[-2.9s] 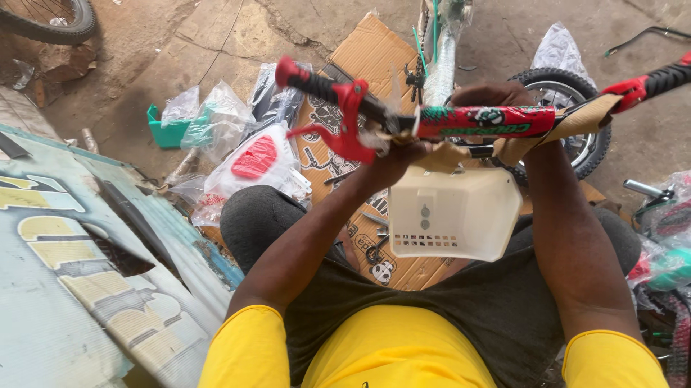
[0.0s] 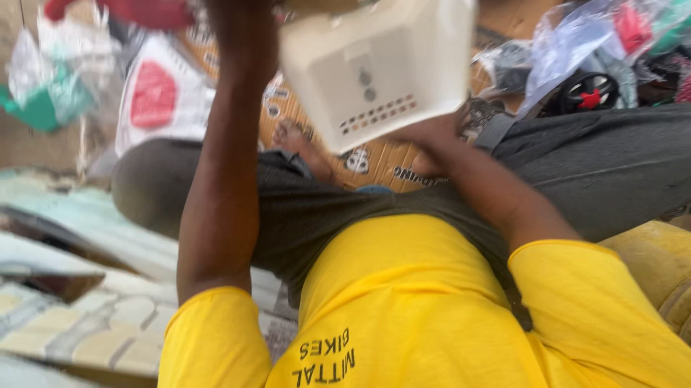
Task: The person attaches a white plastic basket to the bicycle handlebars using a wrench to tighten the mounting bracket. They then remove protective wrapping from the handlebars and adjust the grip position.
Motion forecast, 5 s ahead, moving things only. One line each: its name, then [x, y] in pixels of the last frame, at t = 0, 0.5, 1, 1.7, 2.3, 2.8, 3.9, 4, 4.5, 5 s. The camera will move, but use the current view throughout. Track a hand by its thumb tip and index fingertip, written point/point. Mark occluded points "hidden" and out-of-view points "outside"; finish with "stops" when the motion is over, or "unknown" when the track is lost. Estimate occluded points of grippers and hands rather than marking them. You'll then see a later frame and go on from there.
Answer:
child's bicycle frame with red handlebars and white basket: [356, 32] [354, 18] outside outside outside [366, 1] outside outside [364, 28] outside
left hand: outside outside outside [291, 37]/[311, 21] [320, 1]/outside [325, 72]/[322, 58] [322, 36]/[318, 22] [324, 33]/[328, 12] [324, 91]/[317, 72] [315, 14]/outside
right hand: [350, 103]/[353, 90] [444, 48]/[455, 38] [391, 37]/[399, 25] [383, 29]/[391, 16] outside outside outside outside outside outside

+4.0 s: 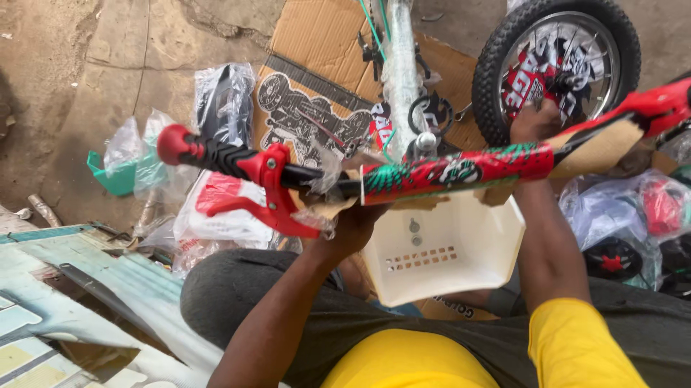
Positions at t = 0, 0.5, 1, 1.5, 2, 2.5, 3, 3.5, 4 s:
child's bicycle frame with red handlebars and white basket: [426, 162] [416, 188] [425, 168] [416, 150] [395, 163] [419, 148] [371, 105] [373, 156] [365, 173]
small bicycle wheel with red graphic disc: [556, 75] [615, 32] [682, 205] outside stops
left hand: [387, 201]/[394, 188] [375, 231]/[371, 215] [387, 199]/[382, 185] [364, 198]/[378, 189] [348, 157]/[347, 156] [358, 130]/[367, 138] [306, 8]/[311, 26] unknown
right hand: [527, 93]/[531, 97] [553, 81]/[583, 72] [646, 185]/[681, 199] [446, 30]/outside outside outside outside [553, 118]/[573, 103] [412, 165]/[405, 165]

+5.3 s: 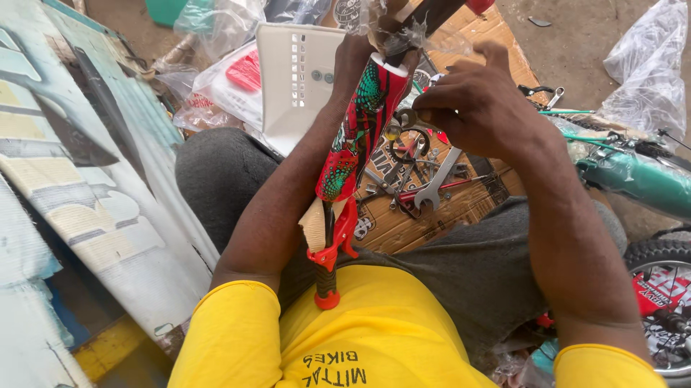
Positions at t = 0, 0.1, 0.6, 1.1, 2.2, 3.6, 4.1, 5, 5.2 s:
child's bicycle frame with red handlebars and white basket: [383, 102] [385, 105] [389, 107] [389, 104] [390, 106] hidden hidden [404, 79] [408, 78]
small metal wrench: [416, 119] [413, 125] [405, 140] [411, 147] hidden hidden hidden [431, 100] [422, 108]
right hand: [424, 117]/[418, 116] [418, 122]/[413, 120] [419, 141]/[419, 152] [411, 150]/[411, 159] [395, 109]/[401, 107] [387, 78]/[393, 64] [441, 151]/[438, 141] [449, 97]/[443, 103] [438, 99]/[446, 100]

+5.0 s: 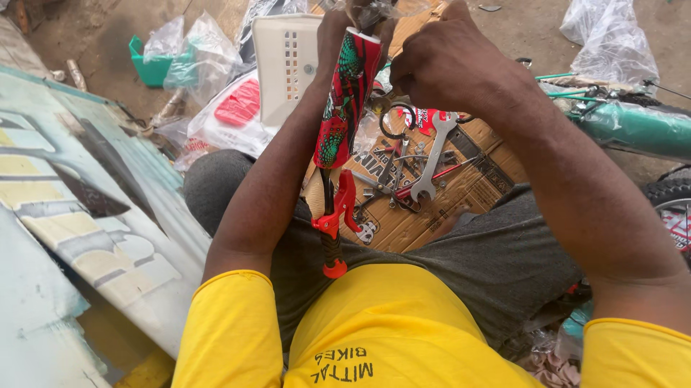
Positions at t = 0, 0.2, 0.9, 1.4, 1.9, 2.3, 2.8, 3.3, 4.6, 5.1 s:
child's bicycle frame with red handlebars and white basket: [373, 81] [376, 79] [381, 88] [372, 83] [374, 81] [375, 89] [385, 96] [381, 96] hidden hidden
small metal wrench: [397, 92] [390, 100] [389, 134] [391, 105] [391, 128] [390, 115] [374, 144] [391, 123] [397, 133] [393, 141]
left hand: [377, 14]/[366, 14] [378, 20]/[365, 20] [391, 30]/[382, 21] [373, 22]/[360, 28] [379, 25]/[362, 19] [384, 32]/[371, 24] [376, 44]/[364, 33] [386, 40]/[372, 24] unknown
right hand: [413, 85]/[409, 92] [403, 89]/[411, 88] [399, 140]/[393, 142] [406, 116]/[413, 124] [402, 132]/[394, 143] [399, 120]/[408, 136] [369, 142]/[366, 149] [405, 130]/[404, 141] [400, 133]/[406, 145] [359, 154]/[371, 152]

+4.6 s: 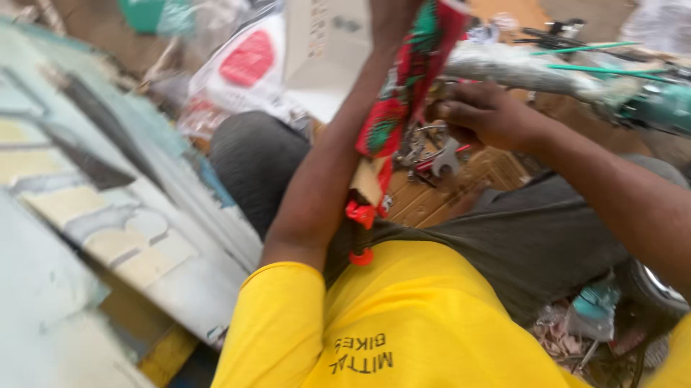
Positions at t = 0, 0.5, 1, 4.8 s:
child's bicycle frame with red handlebars and white basket: hidden hidden [435, 60] outside
right hand: [442, 106]/[445, 120] [396, 129]/[410, 127] [446, 102]/[444, 111] outside

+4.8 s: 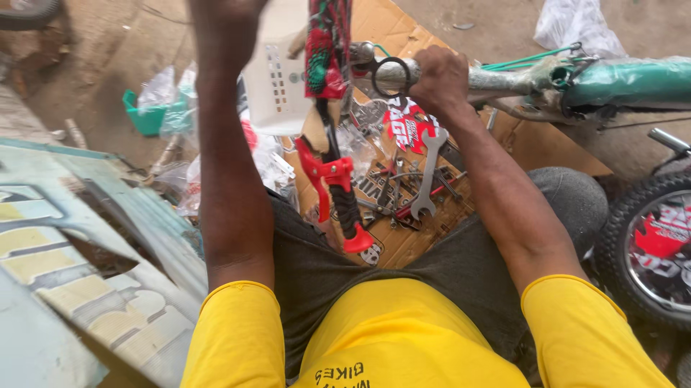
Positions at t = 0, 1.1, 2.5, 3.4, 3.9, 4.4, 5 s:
child's bicycle frame with red handlebars and white basket: [373, 65] [538, 81] [456, 67] [380, 100] [395, 92] [409, 109] [457, 124]
left hand: outside [464, 128]/[472, 108] [481, 98]/[495, 114] [356, 101]/[371, 134] [409, 87]/[390, 92] [427, 78]/[413, 81] [468, 132]/[459, 113]
right hand: [404, 74]/[413, 63] [630, 64]/[642, 46] [509, 67]/[527, 45] [499, 47]/[468, 42] [506, 33]/[479, 11] [559, 86]/[522, 70] [572, 113]/[532, 83]

